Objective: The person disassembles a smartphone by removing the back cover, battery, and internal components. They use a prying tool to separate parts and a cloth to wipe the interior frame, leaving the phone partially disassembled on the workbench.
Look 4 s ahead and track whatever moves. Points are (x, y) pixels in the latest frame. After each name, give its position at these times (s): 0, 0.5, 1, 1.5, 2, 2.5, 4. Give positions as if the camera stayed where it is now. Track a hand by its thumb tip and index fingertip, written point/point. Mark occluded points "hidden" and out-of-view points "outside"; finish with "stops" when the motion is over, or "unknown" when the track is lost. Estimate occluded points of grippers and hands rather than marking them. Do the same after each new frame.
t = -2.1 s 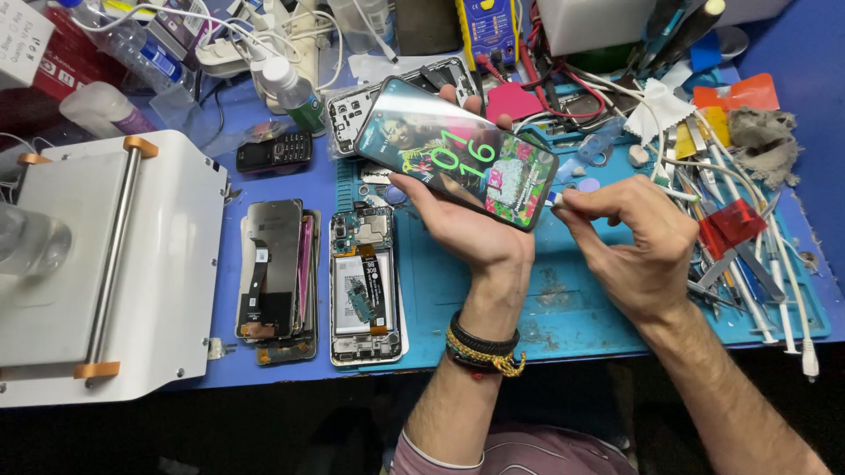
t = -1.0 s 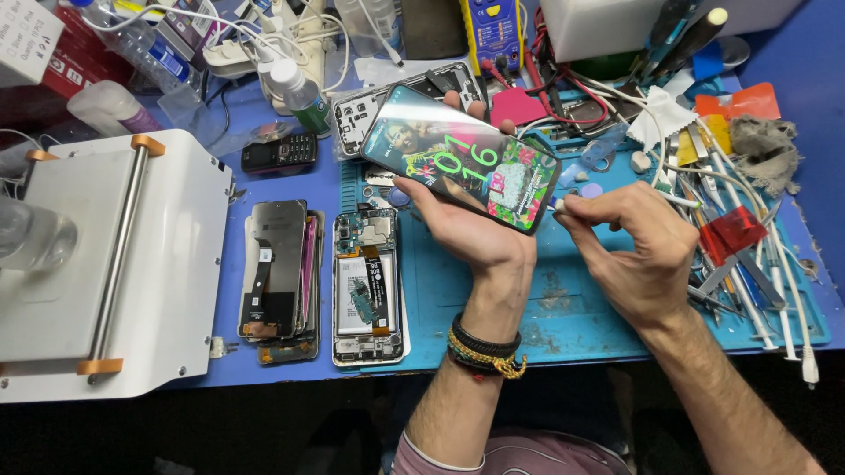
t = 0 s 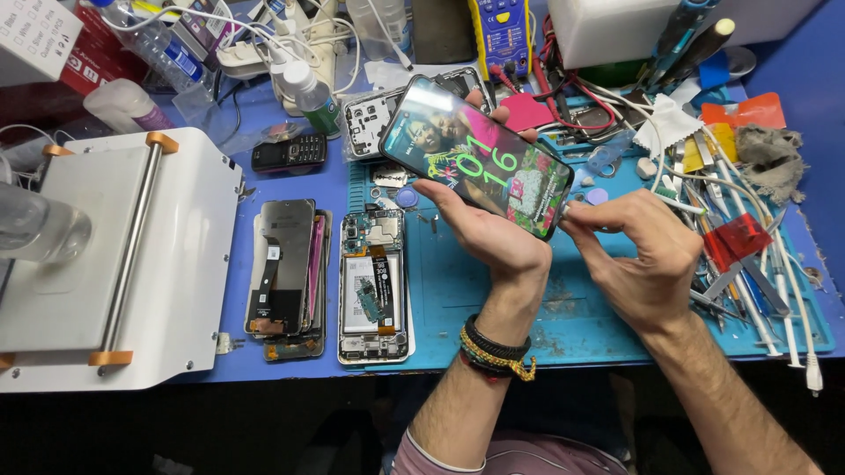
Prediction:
left hand: (408, 187)/(463, 96) (420, 193)/(458, 135) (411, 182)/(459, 97) (412, 179)/(456, 107) (415, 188)/(446, 134) (410, 182)/(461, 99) (412, 183)/(457, 101)
right hand: (566, 223)/(577, 213) (569, 220)/(583, 209) (563, 224)/(580, 194) (564, 222)/(577, 198) stops

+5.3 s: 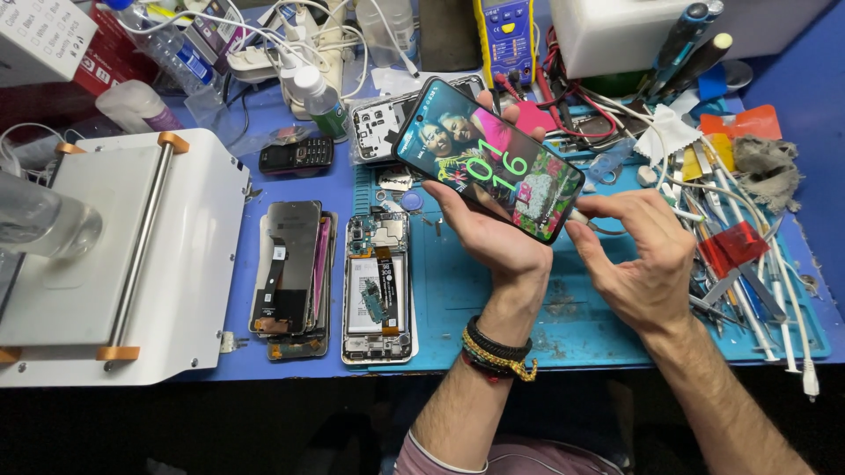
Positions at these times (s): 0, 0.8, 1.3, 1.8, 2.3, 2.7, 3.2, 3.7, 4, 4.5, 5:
smartphone with open back and yellow-edged battery: (488, 160) (492, 163) (495, 164) (493, 165) (515, 172) (524, 243) (518, 249) (533, 254) (537, 253) (556, 258) (541, 291)
white charging cable: (578, 215) (579, 222) (587, 228) (682, 221) (700, 244) stops
left hand: (423, 189)/(454, 133) (423, 182)/(468, 106) (426, 181)/(466, 125) (422, 194)/(460, 143) (444, 172)/(491, 112) (451, 232)/(508, 211) (447, 240)/(492, 221) (460, 234)/(500, 230) (459, 232)/(511, 239) (469, 234)/(515, 258) (341, 326)/(330, 293)
right hand: (575, 226)/(583, 203) (572, 231)/(581, 216) (582, 230)/(589, 222) (679, 242)/(679, 244) (692, 251)/(706, 223) (603, 239)/(551, 246) (581, 254)/(517, 258) (585, 252)/(522, 257) (593, 254)/(527, 255) (609, 264)/(538, 275) (558, 335)/(532, 260)

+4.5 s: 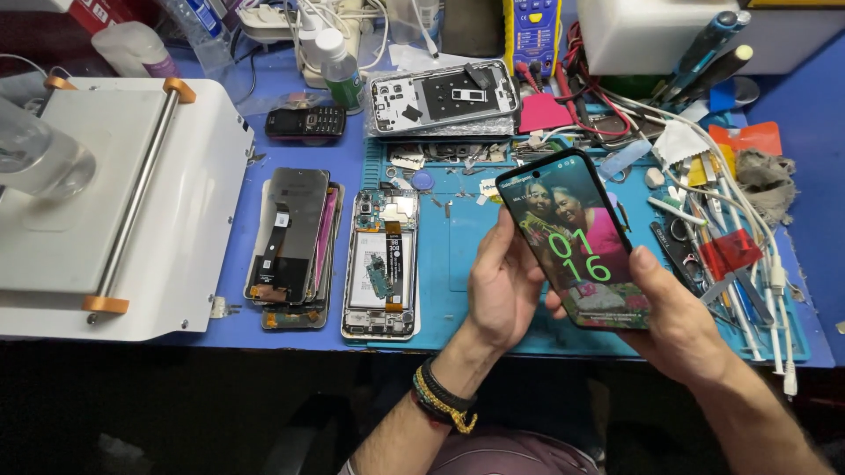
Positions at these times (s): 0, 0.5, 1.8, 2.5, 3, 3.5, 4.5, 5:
smartphone with open back and yellow-edged battery: (577, 241) (558, 276) (551, 295) (547, 302) stops
left hand: (501, 208)/(549, 234) (369, 288)/(359, 253) (533, 307)/(532, 261) (558, 260)/(549, 226) (534, 323)/(506, 278) (517, 326)/(498, 287) (514, 333)/(497, 295) (512, 325)/(495, 290)
right hand: (640, 248)/(560, 257) (574, 317)/(556, 241) (565, 328)/(554, 240) (640, 259)/(655, 230) (633, 263)/(632, 236) (510, 264)/(508, 219) (515, 277)/(519, 225) (564, 265)/(552, 252)

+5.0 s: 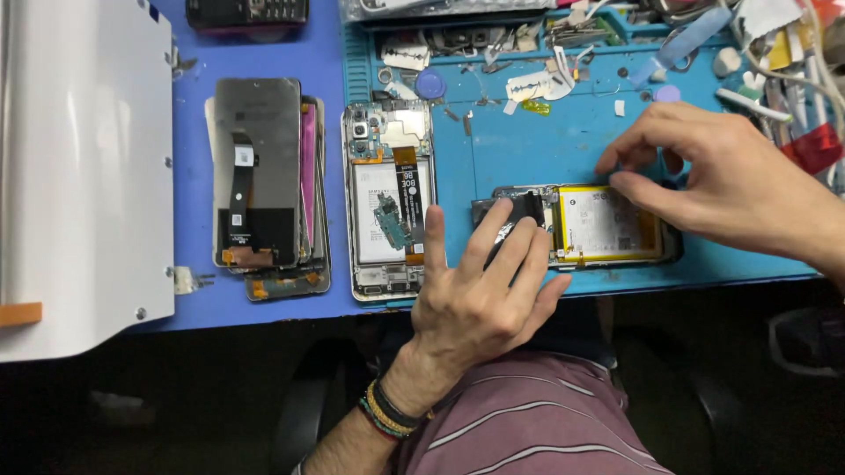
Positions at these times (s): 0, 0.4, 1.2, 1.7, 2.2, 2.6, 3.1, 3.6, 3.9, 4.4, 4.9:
left hand: (566, 270)/(544, 228) (567, 271)/(542, 227) (567, 273)/(542, 228) (569, 273)/(541, 230) (572, 276)/(542, 230) (570, 208)/(576, 183) (576, 164)/(567, 178) (538, 259)/(569, 242) (552, 330)/(566, 327) (557, 379)/(567, 375) (552, 394)/(567, 389)
right hand: (629, 187)/(613, 171) (578, 194)/(555, 193) (576, 200)/(560, 196) (574, 182)/(556, 201) (668, 150)/(669, 118) (774, 184)/(778, 159) (783, 205)/(787, 186) (751, 237)/(763, 209) (600, 257)/(612, 203) (575, 250)/(588, 183) (566, 242)/(582, 182)

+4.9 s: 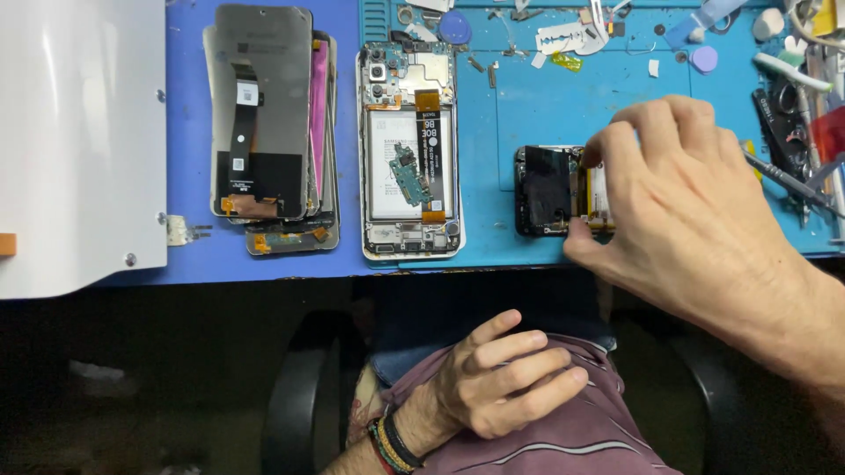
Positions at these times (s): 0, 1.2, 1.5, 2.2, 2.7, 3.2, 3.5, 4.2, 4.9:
small metal and flex phone component: hidden (579, 219) (593, 223) (537, 24) outside stops
left hand: (564, 379)/(582, 373) (566, 363)/(585, 356) (569, 364)/(591, 352) (534, 317)/(544, 318) (550, 354)/(576, 333) (559, 346)/(582, 330) (561, 342)/(581, 328) (620, 322)/(622, 311) (563, 158)/(584, 119)
right hand: (587, 219)/(612, 152) (599, 232)/(600, 211) (604, 229)/(613, 212) outside outside (664, 45)/(666, 22) (704, 24)/outside (694, 157)/(707, 133) (672, 177)/(676, 147)

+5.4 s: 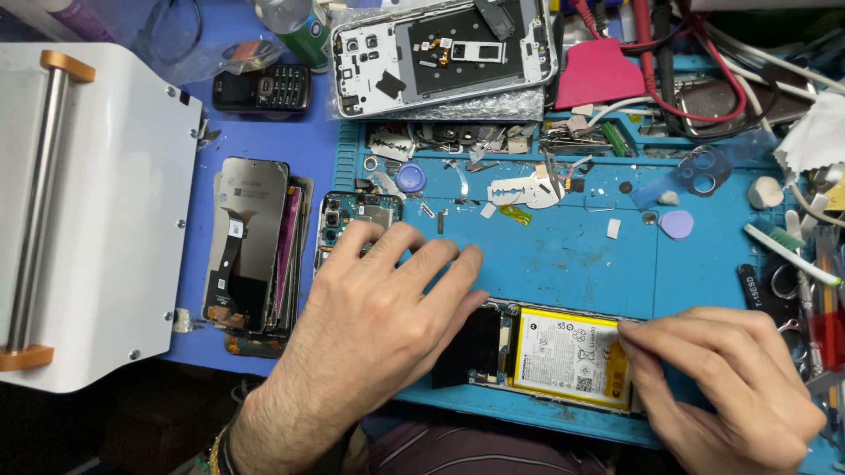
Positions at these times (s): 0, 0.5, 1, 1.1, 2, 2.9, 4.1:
left hand: (477, 290)/(469, 254) (416, 70)/(403, 56) (443, 52)/(439, 35) (443, 50)/(435, 36) (496, 427)/(505, 422) (484, 428)/(492, 426) (512, 446)/(498, 379)
right hand: (633, 348)/(632, 324) (636, 347)/(640, 325) (639, 353)/(643, 332) (640, 353)/(643, 333) (669, 321)/(674, 318) (719, 355)/(729, 347) (522, 337)/(519, 328)

